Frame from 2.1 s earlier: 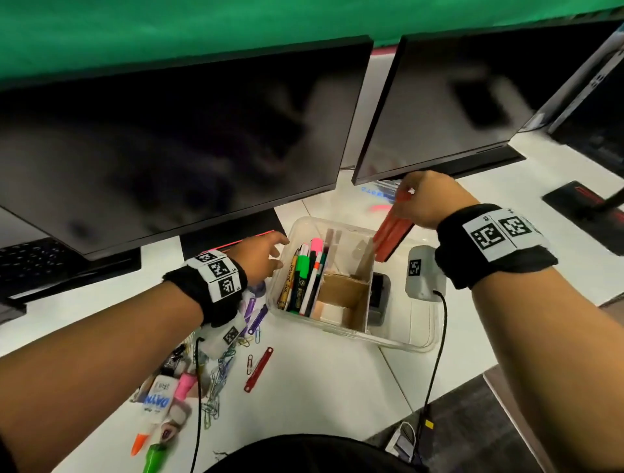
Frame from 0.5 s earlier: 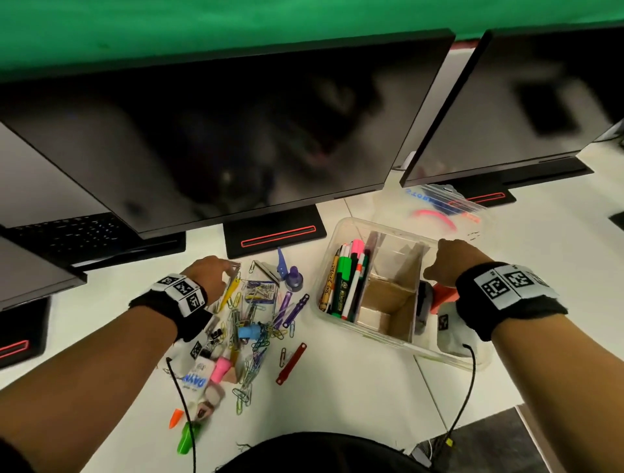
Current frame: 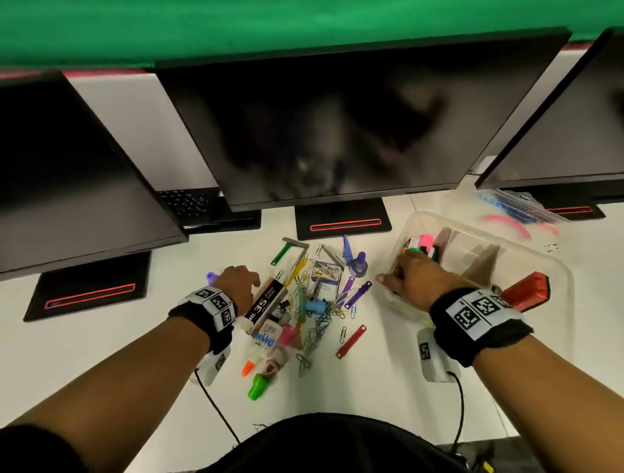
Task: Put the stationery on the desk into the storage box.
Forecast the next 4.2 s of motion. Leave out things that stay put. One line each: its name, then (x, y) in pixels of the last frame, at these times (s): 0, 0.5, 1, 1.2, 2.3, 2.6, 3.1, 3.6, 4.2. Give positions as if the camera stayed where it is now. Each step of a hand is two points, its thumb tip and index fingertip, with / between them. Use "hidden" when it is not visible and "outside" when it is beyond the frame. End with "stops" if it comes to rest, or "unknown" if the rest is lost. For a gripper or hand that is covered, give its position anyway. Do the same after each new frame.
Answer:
black and white staple box: (264, 301) (267, 297) (327, 272) (363, 266) (513, 325) (512, 327) (514, 324) stops
white glue bottle with orange cap: (262, 342) (262, 342) (262, 342) (262, 342) (262, 342) (262, 342) (262, 342) (262, 342) (269, 330)
left hand: (252, 294)/(258, 281) (264, 317)/(258, 293) (315, 278)/(328, 246) (359, 271)/(375, 226) (394, 272)/(400, 249) (398, 269)/(404, 249) (341, 270)/(345, 258) (224, 276)/(229, 262) (276, 334)/(270, 313)
right hand: (378, 276)/(402, 274) (373, 275)/(390, 276) (359, 277)/(382, 239) (357, 282)/(362, 255) (529, 303)/(524, 294) (521, 325)/(527, 304) (480, 288)/(498, 283) (384, 295)/(387, 289) (380, 290)/(382, 282)

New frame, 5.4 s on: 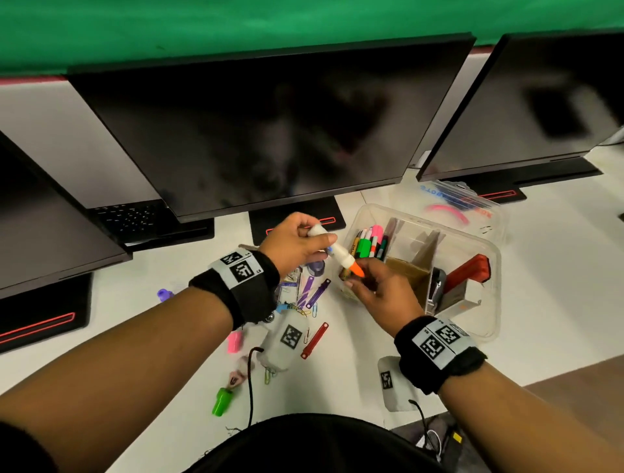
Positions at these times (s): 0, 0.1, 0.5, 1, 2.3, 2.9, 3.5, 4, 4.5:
white glue bottle with orange cap: (337, 252) (356, 254) (445, 276) hidden hidden hidden hidden hidden hidden
small dark bottle with purple cap: (316, 266) hidden hidden hidden (328, 248) (449, 255) hidden hidden hidden
left hand: (333, 237)/(324, 226) (345, 242)/(338, 234) (348, 286)/(356, 279) (348, 283)/(353, 278) (330, 229)/(333, 225) (351, 287)/(358, 278) (352, 290)/(355, 287) (283, 255)/(298, 248) (299, 264)/(295, 252)
right hand: (345, 281)/(348, 265) (369, 268)/(368, 254) (464, 263)/(458, 262) (456, 297)/(453, 290) (355, 261)/(360, 237) (435, 256)/(443, 256) (435, 301)/(436, 301) (435, 292)/(435, 300) (429, 301)/(429, 307)

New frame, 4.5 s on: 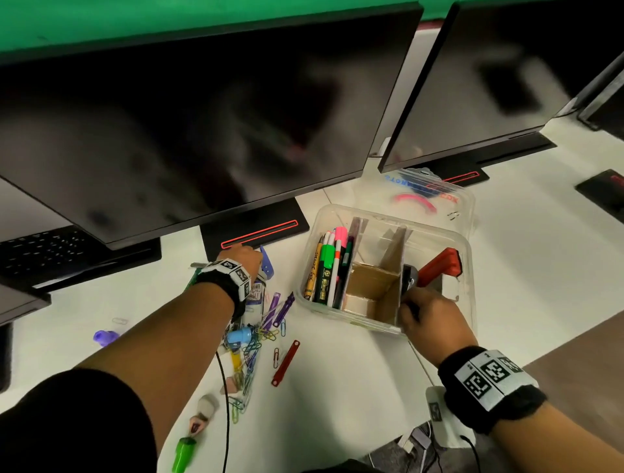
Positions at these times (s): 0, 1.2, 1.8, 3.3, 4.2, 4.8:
blue and metal stapler: (264, 263) (375, 258) (407, 271) (402, 268) stops
small blue staple box: (255, 297) hidden hidden (259, 293) (270, 276) (334, 272)
left hand: (261, 278)/(256, 264) (374, 269)/(372, 264) (312, 266)/(313, 234) (254, 294)/(260, 278) (274, 288)/(278, 261) (338, 287)/(341, 245)
right hand: (402, 307)/(403, 313) (364, 286)/(378, 256) (404, 256)/(412, 256) (377, 333)/(367, 318) (375, 330)/(368, 321) (334, 269)/(337, 271)

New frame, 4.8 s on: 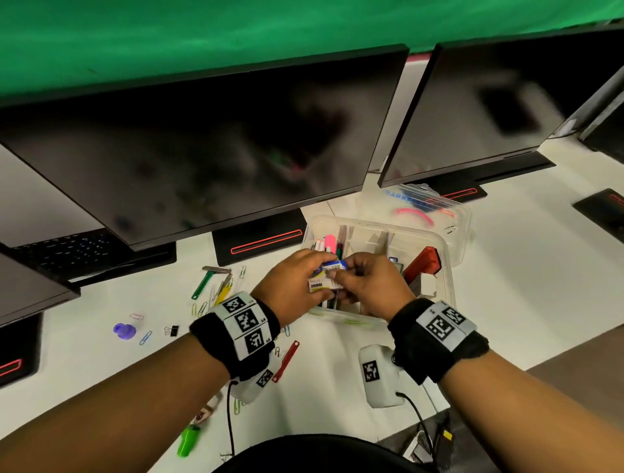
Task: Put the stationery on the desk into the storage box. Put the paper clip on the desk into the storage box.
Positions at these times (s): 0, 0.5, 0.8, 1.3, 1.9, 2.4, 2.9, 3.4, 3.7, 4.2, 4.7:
small blue staple box: (329, 274) (410, 249) (411, 252) (411, 257) (412, 262) stops
green stamp: (188, 440) (188, 440) (188, 440) (188, 440) (188, 440) (195, 433) (198, 417) (224, 369) (288, 301) (349, 308) hidden
small whitish eraser: (211, 396) (211, 396) (211, 396) (211, 396) (211, 396) (214, 394) (216, 393) (268, 329) (350, 290) hidden hidden
left hand: (332, 289)/(336, 251) (304, 305)/(309, 296) (305, 305)/(309, 294) (284, 294)/(302, 287) (198, 401)/(199, 381) (196, 455)/(205, 400) (198, 415)/(204, 396) (233, 374)/(238, 355) (305, 303)/(307, 283) (349, 301)/(351, 270) (207, 342)/(211, 330)
right hand: (328, 271)/(332, 274) (413, 244)/(420, 233) (403, 264)/(414, 244) (375, 236)/(386, 229) (248, 368)/(239, 366) (213, 404)/(207, 386) (215, 396)/(220, 382) (264, 337)/(271, 329) (347, 297)/(357, 291) (365, 298)/(373, 285) (258, 328)/(255, 329)

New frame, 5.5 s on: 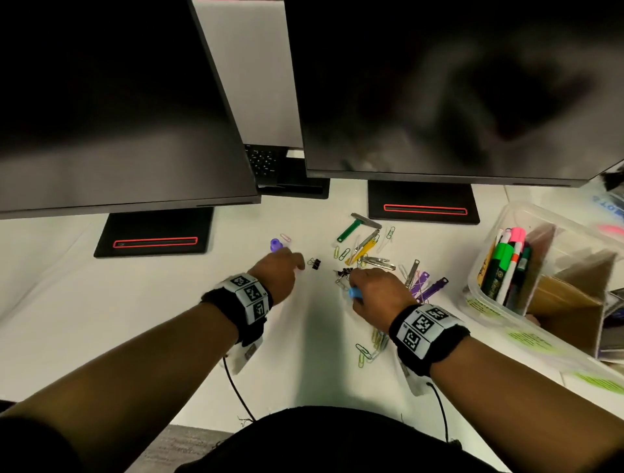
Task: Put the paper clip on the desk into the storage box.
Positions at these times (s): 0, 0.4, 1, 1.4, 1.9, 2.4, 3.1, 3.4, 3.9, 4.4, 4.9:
pink stamp: hidden hidden hidden (502, 268) (515, 316) hidden hidden hidden hidden hidden hidden
purple stamp: (276, 245) (282, 252) (401, 249) (548, 282) (540, 305) hidden hidden hidden hidden hidden hidden
light blue stamp: (355, 292) (347, 302) (468, 260) (572, 298) (556, 312) (541, 325) stops
red paper fastener strip: (427, 344) (427, 344) (427, 344) (427, 344) (427, 344) (427, 344) (405, 336) hidden hidden hidden (416, 334)
purple paper fastener strips: (428, 287) (428, 287) (428, 287) (428, 287) (428, 287) (428, 287) (428, 287) (418, 286) (401, 307) (397, 314) (407, 316)
bunch of silver fasteners and clips: hidden hidden hidden hidden hidden hidden hidden hidden (388, 297) (394, 293) (408, 283)
left hand: (288, 270)/(302, 265) (279, 254)/(286, 240) (399, 250)/(408, 243) (544, 281)/(555, 271) (547, 320)/(577, 277) (433, 276)/(450, 276) (363, 297)/(389, 286) (366, 301)/(371, 293) (356, 282)/(359, 279) (347, 262)/(349, 264) (358, 297)/(359, 287)
right hand: (357, 294)/(355, 285) (368, 333)/(359, 311) (456, 263)/(464, 252) (566, 297)/(578, 288) (585, 313)/(575, 294) (467, 303)/(451, 299) (401, 332)/(410, 330) (429, 301)/(423, 281) (402, 308)/(403, 314) (387, 298)/(399, 285) (415, 286)/(414, 290)

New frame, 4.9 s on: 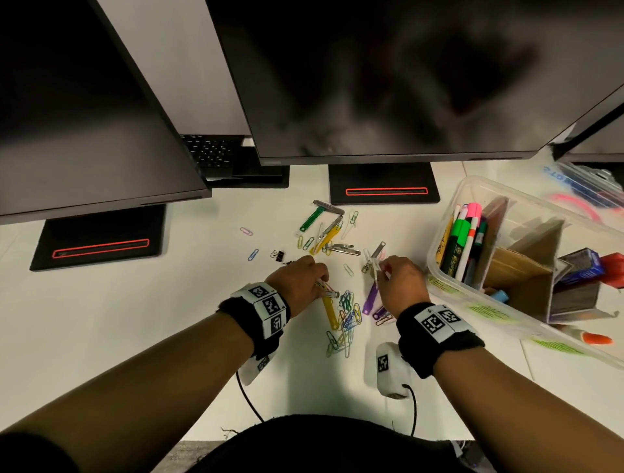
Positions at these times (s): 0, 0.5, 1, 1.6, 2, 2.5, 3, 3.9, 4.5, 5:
red paper fastener strip: (383, 318) (386, 312) (399, 316) (387, 314) (378, 312) (367, 310) (373, 308) stops
purple paper fastener strips: (373, 300) (382, 308) (380, 306) hidden hidden hidden (380, 306) (386, 302) stops
yellow paper fastener strip: (331, 312) (343, 302) (325, 274) (324, 240) (325, 238) (321, 240) (316, 239) (336, 243) (374, 237) (523, 210)
bunch of silver fasteners and clips: (373, 267) (384, 280) (377, 283) (346, 268) (329, 263) (327, 257) (336, 256) (359, 259) (492, 226) hidden
left hand: (324, 286)/(325, 276) (330, 289)/(326, 286) (307, 270)/(309, 268) (310, 268)/(313, 265) (322, 253)/(326, 247) (319, 254)/(316, 259) (315, 247)/(313, 246) (332, 253)/(330, 253) (367, 246)/(357, 257) (519, 234)/(503, 248)
right hand: (380, 269)/(380, 273) (389, 282)/(375, 270) (369, 271)/(364, 269) (345, 270)/(334, 266) (336, 264)/(330, 273) (331, 261)/(324, 251) (336, 264)/(335, 264) (363, 249)/(356, 258) (495, 209)/(485, 208) (553, 217)/(542, 218)

